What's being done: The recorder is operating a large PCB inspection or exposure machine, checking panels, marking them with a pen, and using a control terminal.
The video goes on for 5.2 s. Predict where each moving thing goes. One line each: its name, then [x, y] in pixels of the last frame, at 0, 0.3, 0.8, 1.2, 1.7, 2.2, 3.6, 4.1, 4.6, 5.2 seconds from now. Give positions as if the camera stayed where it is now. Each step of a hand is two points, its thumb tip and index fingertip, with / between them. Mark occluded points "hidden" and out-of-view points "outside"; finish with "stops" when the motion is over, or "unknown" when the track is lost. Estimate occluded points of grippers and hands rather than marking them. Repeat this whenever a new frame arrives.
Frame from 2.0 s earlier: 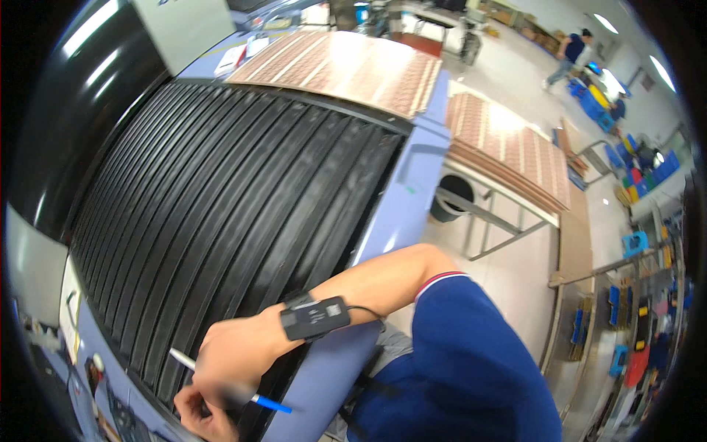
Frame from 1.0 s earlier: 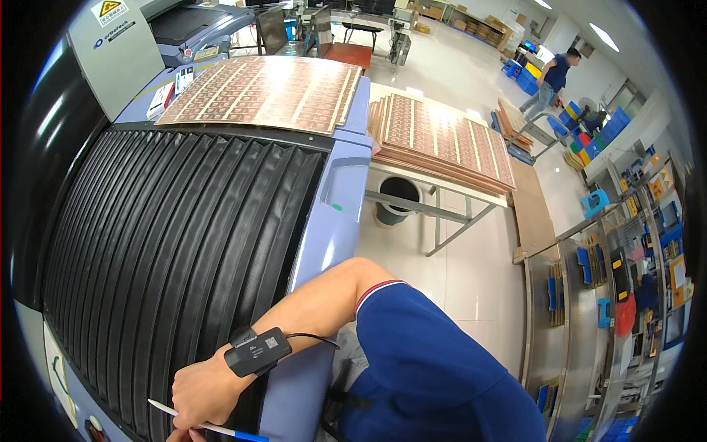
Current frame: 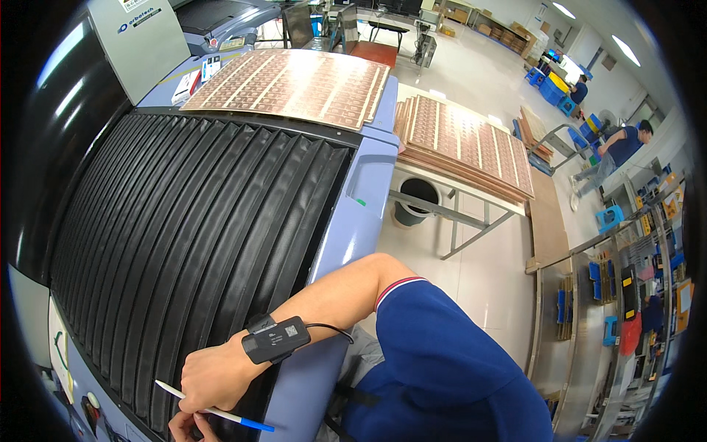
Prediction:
white pen with blue cap: [213, 410] [213, 410] [214, 410] [220, 409] [223, 397] [219, 394] [182, 284] [177, 261] [281, 313] [313, 322]
copper circuit board panel: hidden hidden hidden hidden hidden hidden [117, 333] [115, 336] outside [220, 425]
left hand: [196, 413]/[186, 408] [196, 413]/[186, 409] [197, 412]/[188, 409] [201, 412]/[197, 413] [204, 404]/[200, 406] [203, 402]/[196, 405] [166, 405]/[139, 411] [122, 425]/[111, 427] outside outside
right hand: [210, 410]/[206, 398] [208, 410]/[204, 398] [212, 409]/[208, 397] [214, 411]/[206, 400] [217, 402]/[211, 394] [214, 399]/[207, 393] [166, 290]/[155, 278] [165, 268]/[151, 254] [265, 310]/[228, 303] [278, 357]/[282, 355]

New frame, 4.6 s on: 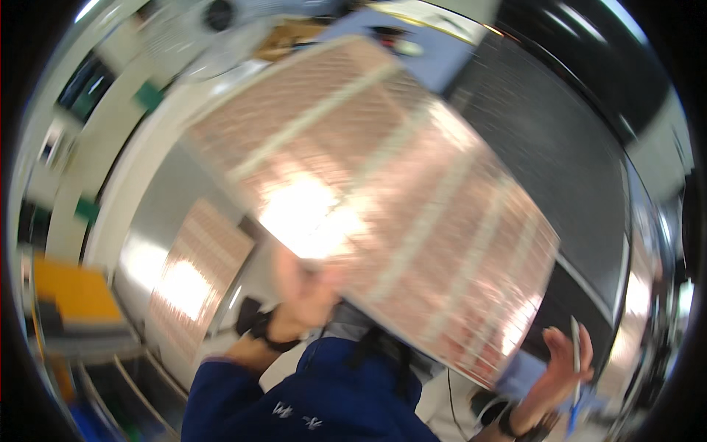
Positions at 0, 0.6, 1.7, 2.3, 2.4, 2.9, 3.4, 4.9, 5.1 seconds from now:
white pen with blue cap: [577, 376] [536, 376] [553, 381] [560, 380] [560, 379] [558, 412] hidden hidden hidden
copper circuit board panel: [392, 210] [430, 227] [370, 219] [198, 271] [200, 275] [203, 274] [198, 268] hidden hidden
left hand: [361, 268]/[324, 207] [274, 242]/[260, 190] [197, 253]/[209, 209] [205, 311]/[208, 310] [214, 317]/[212, 317] [206, 315]/[209, 312] [209, 304]/[215, 301] [293, 157]/[298, 167] [282, 160]/[290, 169]
right hand: [589, 373]/[578, 327] [517, 343]/[515, 345] [547, 359]/[543, 360] [557, 358]/[550, 356] [557, 359]/[550, 355] [564, 419]/[563, 411] outside unknown

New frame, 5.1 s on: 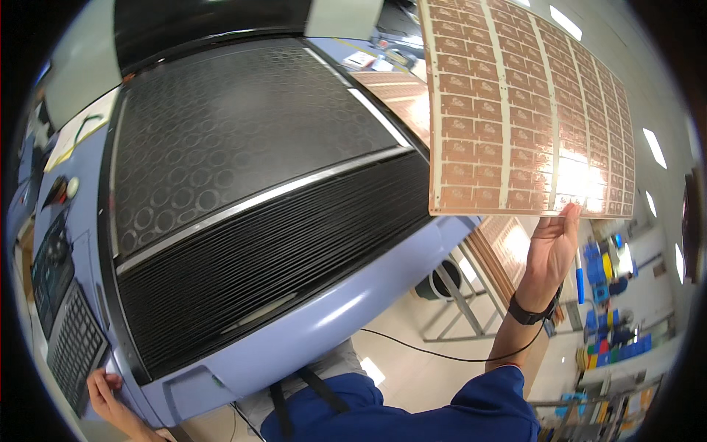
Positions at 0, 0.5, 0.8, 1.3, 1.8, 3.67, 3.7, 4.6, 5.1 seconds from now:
white pen with blue cap: [578, 263] [427, 285] [403, 301] [467, 270] [477, 232] [261, 241] [261, 242] [261, 241] [262, 230]
copper circuit board panel: [541, 116] [426, 78] [431, 83] [378, 124] [351, 130] [206, 166] [205, 168] [224, 152] [229, 121]
left hand: [94, 373]/[103, 371] [92, 368]/[99, 366] [91, 371]/[99, 369] [99, 371]/[110, 369] [101, 374]/[111, 372] [99, 376]/[109, 373] [99, 378]/[109, 375] [102, 360]/[76, 363] [260, 399]/[237, 392]
right hand: [579, 211]/[574, 200] [422, 204]/[408, 182] [395, 222]/[366, 199] [455, 226]/[447, 213] [444, 188]/[434, 177] [242, 251]/[238, 208] [242, 251]/[238, 209] [244, 248]/[239, 210] [247, 224]/[243, 191]

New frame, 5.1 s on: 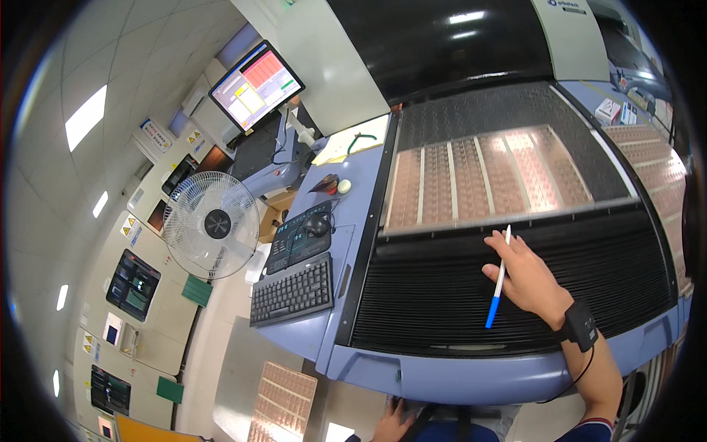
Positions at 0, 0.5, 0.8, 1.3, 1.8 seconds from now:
white pen with blue cap: [499, 278] [502, 278] [496, 279] [498, 276] [522, 268]
left hand: [407, 411]/[396, 396] [380, 431]/[382, 429] [379, 426]/[379, 417] [376, 421]/[374, 410] [297, 424]/[304, 409]
right hand: [489, 269]/[494, 240] [490, 269]/[495, 243] [485, 270]/[489, 245] [486, 266]/[490, 241] [498, 249]/[498, 218]

